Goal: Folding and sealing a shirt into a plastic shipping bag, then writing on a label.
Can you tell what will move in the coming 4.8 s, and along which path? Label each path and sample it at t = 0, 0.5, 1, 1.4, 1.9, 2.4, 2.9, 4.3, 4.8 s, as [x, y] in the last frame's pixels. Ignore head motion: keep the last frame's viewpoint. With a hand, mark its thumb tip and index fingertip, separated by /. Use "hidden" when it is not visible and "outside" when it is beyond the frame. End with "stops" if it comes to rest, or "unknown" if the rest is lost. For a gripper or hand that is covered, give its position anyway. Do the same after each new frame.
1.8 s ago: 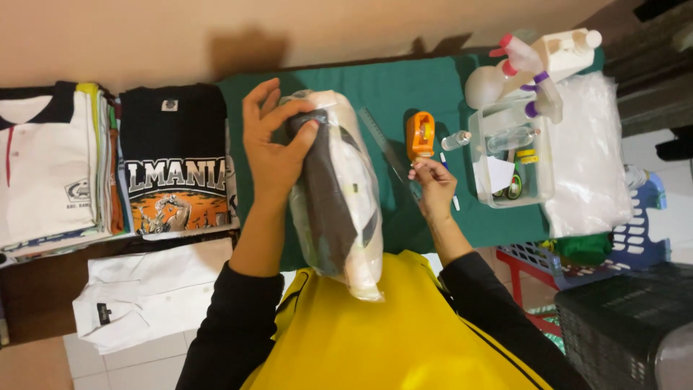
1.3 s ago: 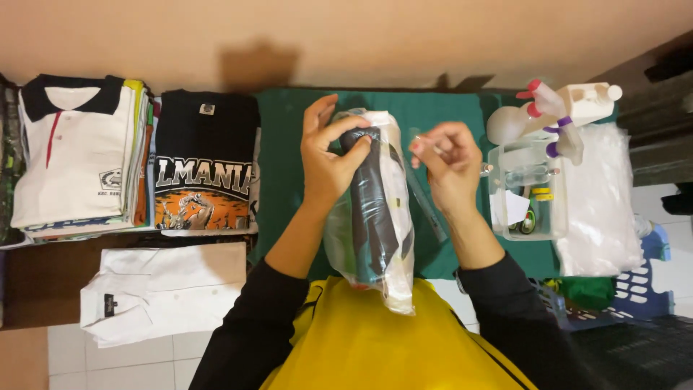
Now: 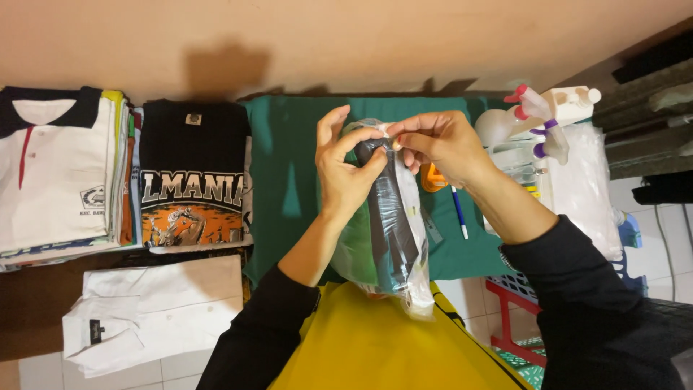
strip of clear tape: hidden hidden hidden [433, 105] [408, 94] [401, 96] [407, 96] hidden hidden
left hand: [380, 151]/[378, 133] [379, 150]/[377, 129] [390, 138]/[387, 122] [383, 130]/[382, 118] [378, 127]/[380, 114] [388, 132]/[381, 110] [378, 122]/[382, 118] [376, 133]/[378, 127] [373, 140]/[381, 132]
right hand: [401, 138]/[391, 134] [406, 150]/[393, 140] [410, 141]/[413, 134] [443, 111]/[443, 102] [403, 118]/[402, 113] [393, 124]/[392, 113] [401, 128]/[400, 127] [389, 135]/[391, 125] [389, 136]/[391, 135]

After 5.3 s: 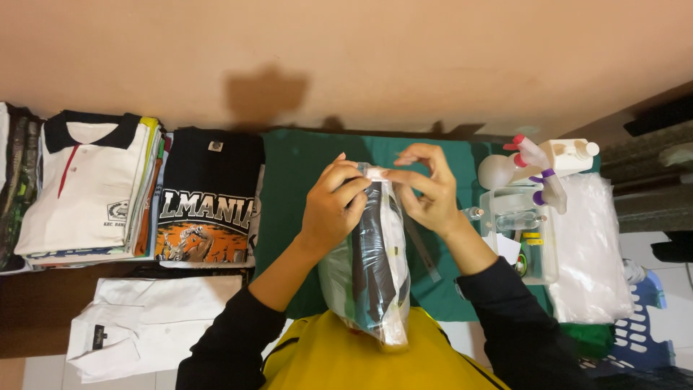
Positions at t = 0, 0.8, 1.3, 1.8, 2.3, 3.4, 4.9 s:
left hand: [363, 189]/[368, 181] [363, 189]/[369, 181] [361, 193]/[366, 184] [362, 192]/[366, 185] [363, 189]/[366, 184] [356, 184]/[364, 177] [352, 226]/[373, 221]
right hand: [396, 178]/[386, 176] [389, 182]/[396, 177] [386, 179]/[382, 177] [395, 187]/[379, 180] [400, 201]/[379, 183] [401, 212]/[384, 178] [407, 258]/[372, 253]

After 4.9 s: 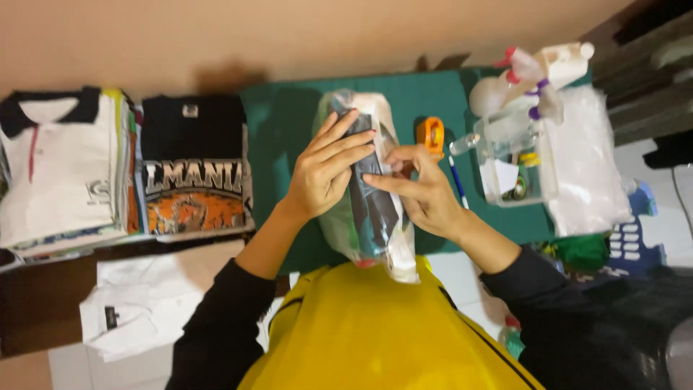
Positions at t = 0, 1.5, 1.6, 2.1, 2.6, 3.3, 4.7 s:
left hand: [346, 157]/[366, 147] [391, 263]/[397, 244] [393, 261]/[396, 245] [396, 266]/[398, 248] [397, 263]/[396, 253] [387, 262]/[385, 256] [390, 263]/[383, 257]
right hand: [406, 183]/[371, 179] [404, 261]/[401, 255] [402, 261]/[400, 254] [399, 267]/[404, 259] [401, 269]/[405, 256] [385, 228]/[392, 217] [395, 260]/[397, 238]

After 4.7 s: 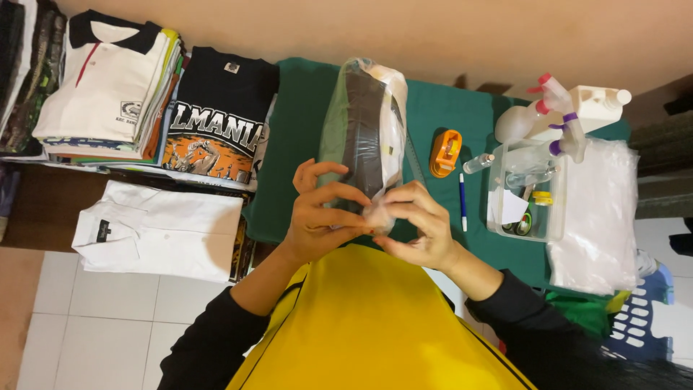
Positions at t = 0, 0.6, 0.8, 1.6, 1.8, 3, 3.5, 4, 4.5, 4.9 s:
left hand: [371, 234]/[366, 225] [367, 218]/[358, 222] [367, 214]/[358, 214] [379, 229]/[382, 214] [376, 225]/[378, 219] [366, 218]/[370, 212] [361, 208]/[356, 184] [361, 213]/[357, 205] [365, 208]/[356, 201] [368, 204]/[362, 197]
right hand: [378, 236]/[385, 211] [374, 227]/[376, 219] [374, 223]/[390, 215] [393, 224]/[403, 212] [392, 228]/[401, 212] [379, 217]/[380, 214] [374, 208]/[377, 210] [391, 209]/[379, 205] [455, 191]/[451, 182] [460, 180]/[464, 171]

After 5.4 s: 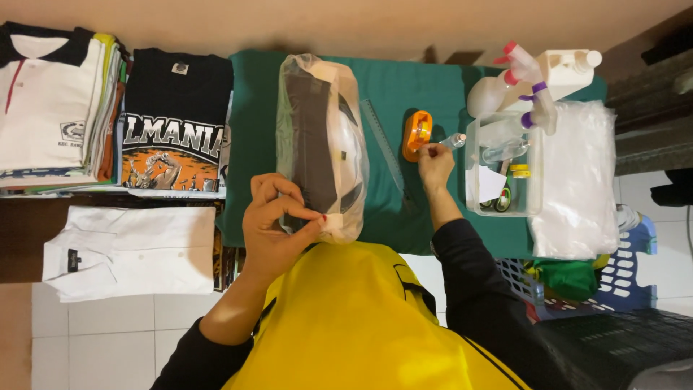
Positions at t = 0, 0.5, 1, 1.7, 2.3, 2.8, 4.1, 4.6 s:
folded shirts in clear plastic bag: [323, 146] [318, 144] [322, 143] [320, 146] [309, 164] [301, 173] stops
strip of clear tape: hidden hidden [412, 159] [404, 167] [374, 200] [331, 235] hidden hidden
left hand: [320, 223]/[312, 218] [320, 222]/[312, 216] [322, 221]/[314, 215] [324, 221]/[316, 215] [318, 232]/[310, 228] [315, 240]/[307, 237] stops
right hand: [424, 146]/[425, 146] [421, 151]/[418, 151] [416, 158]/[413, 158] [406, 172]/[407, 162] [378, 202]/[391, 188] [332, 239]/[340, 226] [328, 250]/[325, 243] [336, 250]/[335, 249]

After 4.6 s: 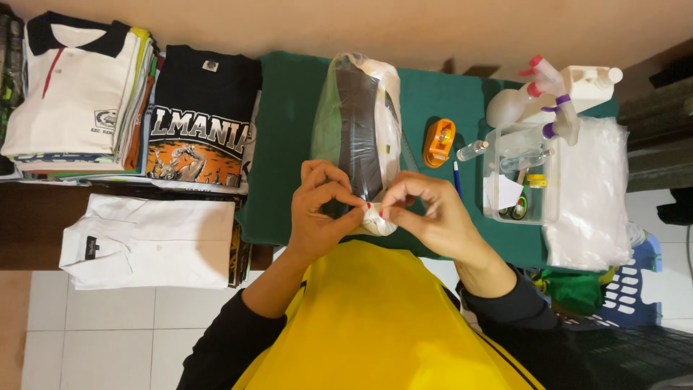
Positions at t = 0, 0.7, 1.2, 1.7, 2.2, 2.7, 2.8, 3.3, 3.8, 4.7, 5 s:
folded shirts in clear plastic bag: [356, 142] [357, 141] [355, 140] [354, 138] [361, 134] [328, 133] [309, 133] [262, 157] [310, 153] [326, 152] [343, 155]
left hand: [363, 210]/[357, 205] [363, 208]/[356, 203] [366, 209]/[354, 198] [362, 205]/[348, 198] [365, 182]/[346, 156] [306, 143]/[280, 91] [268, 142]/[245, 98] [190, 156]/[173, 160] [270, 188]/[226, 177] [327, 143]/[298, 107] [334, 122]/[317, 115]
right hand: [387, 217]/[387, 215] [377, 210]/[382, 205] [374, 201]/[379, 194] [365, 196]/[374, 169] [381, 144]/[382, 141] [360, 160]/[361, 122] [348, 166]/[350, 132] [352, 176]/[348, 165] [380, 131]/[394, 103] [355, 112]/[376, 91] [384, 137]/[433, 135]

